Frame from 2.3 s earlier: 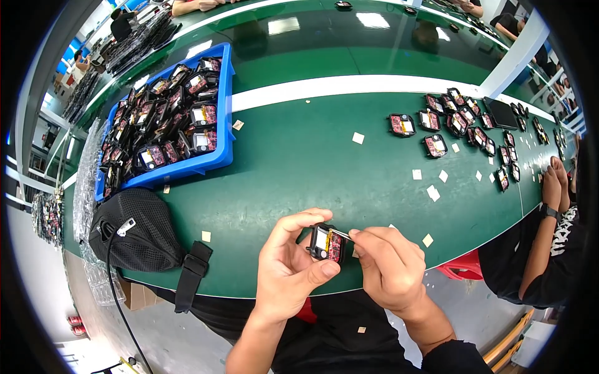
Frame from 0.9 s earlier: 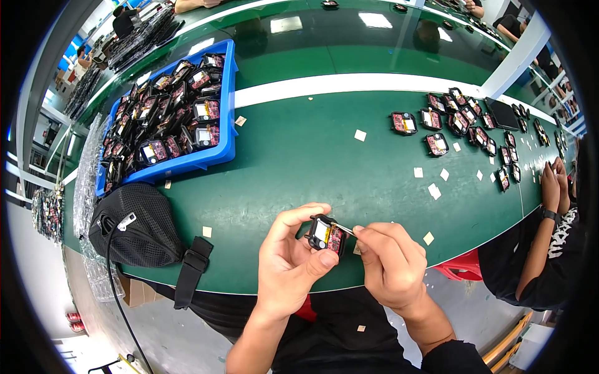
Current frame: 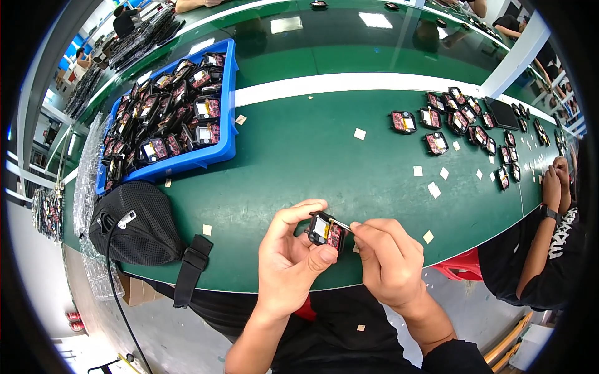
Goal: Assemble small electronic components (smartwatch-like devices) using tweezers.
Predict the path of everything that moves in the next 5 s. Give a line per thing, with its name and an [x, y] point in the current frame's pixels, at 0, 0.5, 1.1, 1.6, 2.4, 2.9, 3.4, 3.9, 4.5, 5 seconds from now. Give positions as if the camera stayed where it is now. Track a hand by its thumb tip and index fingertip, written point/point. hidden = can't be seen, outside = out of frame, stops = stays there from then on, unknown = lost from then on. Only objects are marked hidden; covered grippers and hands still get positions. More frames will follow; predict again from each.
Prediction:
metal tweezers: [344, 226] [345, 226] [347, 227] [346, 227] [345, 226] [344, 229] [348, 227] [438, 166] [410, 220] [416, 256]
black smartwatch module: [328, 232] [326, 231] [327, 232] [328, 232] [327, 232] [329, 233] [327, 231] [330, 241] [123, 121] hidden
black smartwatch module: [435, 143] [435, 143] [435, 143] [435, 143] [435, 143] [435, 143] [435, 143] [438, 144] [414, 203] [400, 219]
left hand: [334, 250]/[314, 203] [332, 247]/[314, 204] [334, 249]/[314, 205] [337, 251]/[317, 210] [342, 254]/[315, 211] [343, 257]/[318, 214] [343, 256]/[320, 210] [345, 265]/[317, 216] [141, 105]/[126, 118] [302, 228]/[291, 198]
right hand: [360, 234]/[357, 226] [358, 238]/[357, 225] [359, 238]/[357, 226] [360, 238]/[358, 226] [361, 237]/[357, 227] [358, 242]/[352, 228] [359, 238]/[357, 225] [430, 169]/[441, 149] [399, 212]/[420, 201] [386, 242]/[411, 212]

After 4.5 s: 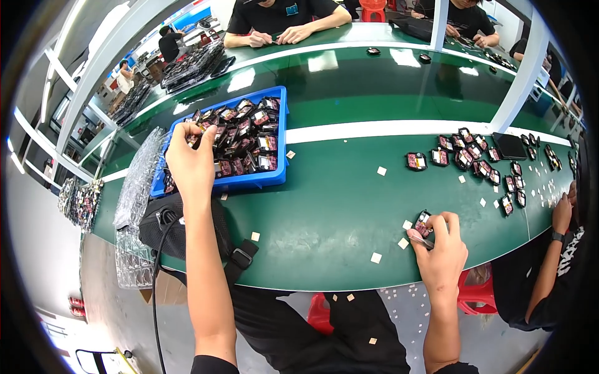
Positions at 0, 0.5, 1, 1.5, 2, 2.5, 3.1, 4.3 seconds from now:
metal tweezers: [421, 241] [423, 268] [387, 258] [368, 246] stops
black smartwatch module: [423, 224] [409, 233] [356, 244] [354, 241] [354, 242] stops
left hand: [211, 128]/[196, 136] [335, 233]/[329, 210] [352, 263]/[348, 223] [355, 264]/[346, 226] [358, 265]/[350, 229] [361, 268]/[352, 231] stops
right hand: [412, 234]/[430, 224] [399, 257]/[419, 230] [361, 273]/[381, 235] [373, 255]/[376, 241] stops

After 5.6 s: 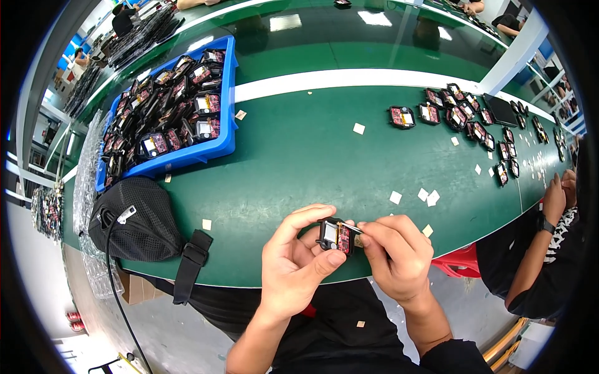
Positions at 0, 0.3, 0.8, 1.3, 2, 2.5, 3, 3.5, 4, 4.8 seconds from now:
metal tweezers: [353, 228] [353, 228] [348, 227] [363, 221] [353, 221] [421, 224] [504, 151] [480, 167] [437, 182] [428, 151]
black smartwatch module: [335, 237] [336, 237] [332, 235] [307, 225] [125, 115] hidden hidden hidden hidden hidden
black smartwatch module: [502, 174] [502, 174] [502, 174] [502, 174] [502, 174] [502, 174] [492, 174] [464, 189] [420, 203] [388, 221]
black smartwatch module: hidden hidden hidden hidden hidden hidden hidden [473, 149] [434, 161] [376, 180]
bunch of black smartwatch modules: [463, 117] [463, 117] [463, 117] [463, 117] [463, 117] [463, 117] [455, 122] [453, 117] [442, 118] [431, 131]
left hand: [344, 255]/[328, 208] [346, 257]/[330, 210] [343, 254]/[327, 209] [316, 245]/[293, 196] [132, 102]/[128, 109] [173, 158]/[161, 138] [302, 235]/[291, 210] [309, 237]/[292, 209] [316, 238]/[298, 209] [397, 264]/[400, 228]
right hand: [360, 235]/[363, 225] [360, 235]/[362, 225] [357, 236]/[358, 224] [369, 227]/[370, 219] [360, 229]/[363, 219] [406, 217]/[415, 200] [501, 141]/[501, 129] [473, 153]/[477, 136] [431, 167]/[444, 141] [455, 86]/[450, 78]

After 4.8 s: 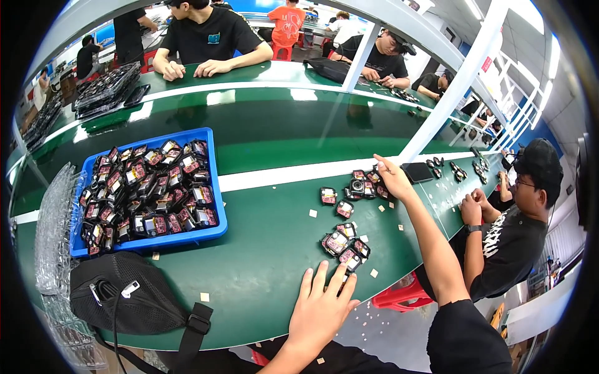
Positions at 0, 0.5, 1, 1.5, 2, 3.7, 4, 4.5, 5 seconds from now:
metal tweezers: [362, 219] [355, 206] [347, 289] [316, 305] [308, 287] [305, 288] [303, 289] [315, 284] [329, 260]
black smartwatch module: [342, 274] [321, 285] [311, 300] [303, 306] [296, 300] [296, 299] [295, 299] [295, 299] [289, 295]
black smartwatch module: [328, 195] [307, 200] stops
bunch of black smartwatch modules: [360, 201] [339, 224] stops
left hand: [357, 301]/[353, 276] [333, 299]/[330, 276] [320, 318]/[307, 285] [307, 323]/[303, 292] [307, 313]/[289, 297] [308, 311]/[287, 289] [308, 311]/[286, 288] [308, 312]/[289, 285] [299, 309]/[284, 284]
right hand: [378, 163]/[374, 157] [339, 201]/[330, 188] [327, 285]/[330, 267] [314, 307]/[311, 293] [319, 290]/[312, 282] [317, 291]/[313, 284] [319, 292]/[312, 285] [322, 286]/[322, 279] [325, 267]/[331, 249]

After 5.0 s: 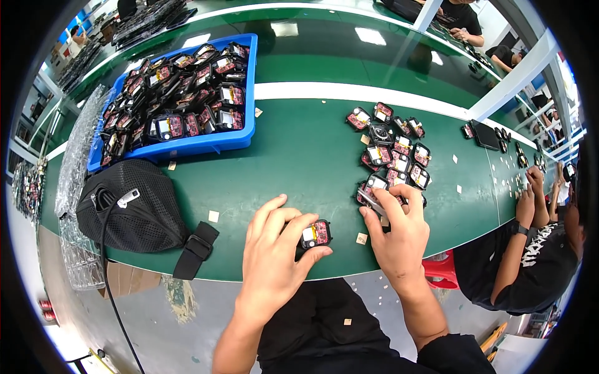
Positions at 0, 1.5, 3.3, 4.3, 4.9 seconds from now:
metal tweezers: [373, 203] [344, 250] [337, 232] stops
black smartwatch module: [314, 234] [263, 202] stops
black smartwatch module: [373, 192] [328, 235] [322, 242] stops
left hand: [322, 254]/[312, 219] [321, 257]/[318, 231] [320, 257]/[318, 204] stops
right hand: [367, 210]/[378, 189] [338, 255]/[342, 233] [351, 237]/[346, 227] stops

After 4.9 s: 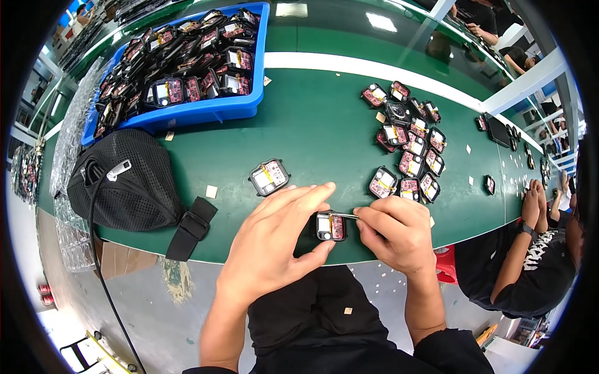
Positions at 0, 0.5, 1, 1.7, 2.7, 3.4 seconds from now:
metal tweezers: [347, 215] [349, 214] [346, 216] [354, 211] [354, 228] [352, 215]
black smartwatch module: [330, 226] [332, 224] [330, 226] [323, 220] [301, 186] [298, 187]
black smartwatch module: [383, 182] [383, 182] [383, 182] [360, 193] [343, 219] [334, 222]
left hand: [323, 244]/[329, 183] [324, 243]/[328, 182] [323, 244]/[327, 182] [317, 236]/[324, 187] [320, 240]/[326, 213] [317, 240]/[321, 224]
right hand: [360, 223]/[359, 212] [361, 221]/[360, 211] [359, 224]/[357, 214] [361, 216]/[366, 199] [347, 235]/[357, 218] [362, 222]/[362, 211]

